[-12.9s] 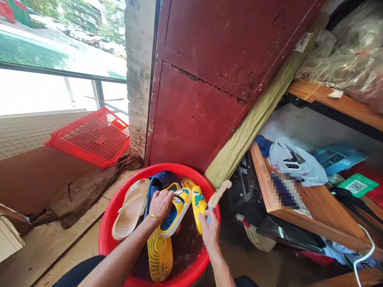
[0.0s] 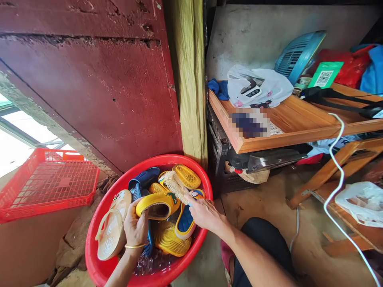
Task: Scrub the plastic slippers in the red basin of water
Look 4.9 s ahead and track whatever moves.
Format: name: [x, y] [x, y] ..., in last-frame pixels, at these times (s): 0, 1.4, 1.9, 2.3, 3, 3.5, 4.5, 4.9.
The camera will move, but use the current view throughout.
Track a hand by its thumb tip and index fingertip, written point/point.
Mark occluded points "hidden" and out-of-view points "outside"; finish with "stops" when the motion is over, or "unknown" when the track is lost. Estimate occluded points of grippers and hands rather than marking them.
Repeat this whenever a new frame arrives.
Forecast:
scrub brush with pale bristles and blue-grey handle: [181, 192] [180, 205] [176, 207] [178, 215] [182, 186] [182, 182] [172, 179] [170, 177]
small yellow slipper with green dinosaur: [157, 206] [172, 216] [170, 218] [167, 221] [157, 209] [165, 198] [157, 203] [155, 203]
left hand: [147, 206]/[146, 203] [162, 226]/[166, 218] [166, 227]/[167, 219] [164, 232]/[165, 224] [145, 218]/[151, 206] [168, 220]/[157, 202] [162, 219]/[155, 205] [164, 218]/[156, 198]
right hand: [191, 210]/[185, 195] [190, 219]/[185, 213] [187, 222]/[182, 216] [188, 233]/[184, 229] [177, 200]/[187, 186] [173, 189]/[176, 186] [159, 219]/[165, 197] [157, 212]/[163, 195]

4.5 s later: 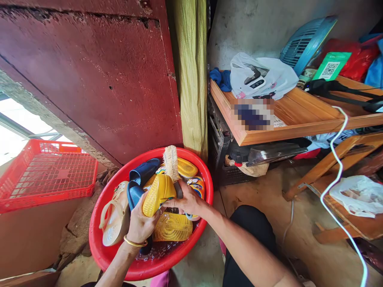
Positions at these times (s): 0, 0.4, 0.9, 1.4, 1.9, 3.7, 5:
scrub brush with pale bristles and blue-grey handle: [174, 171] [172, 169] [179, 167] [181, 171] [178, 192] [192, 172] [186, 163]
yellow slipper with blue insole and white rim: [186, 168] [186, 168] [186, 168] [186, 168] [186, 168] [186, 168] [170, 177]
left hand: [164, 209]/[157, 195] [166, 208]/[158, 189] [169, 211]/[166, 198] [169, 210]/[164, 201] [161, 205]/[151, 182] [142, 176]/[140, 170] [165, 175]/[166, 178]
right hand: [162, 208]/[166, 188] [160, 202]/[165, 186] [167, 195]/[173, 183] [166, 195]/[174, 186] [160, 213]/[165, 197] [185, 178]/[185, 180] [186, 183]/[184, 179]

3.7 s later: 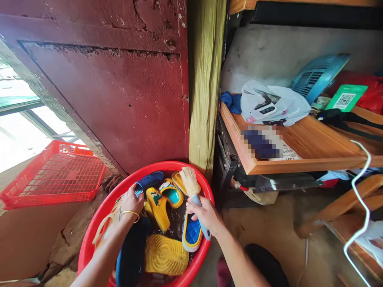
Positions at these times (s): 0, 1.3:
scrub brush with pale bristles and blue-grey handle: [194, 195] [190, 184]
yellow slipper with blue insole and white rim: [180, 182] [171, 199]
left hand: [144, 191]/[143, 184] [167, 195]/[167, 197]

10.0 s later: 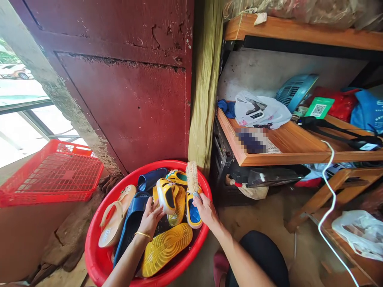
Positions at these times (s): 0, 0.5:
scrub brush with pale bristles and blue-grey handle: [172, 209] [187, 199]
left hand: [161, 204]/[153, 196] [170, 235]/[165, 218]

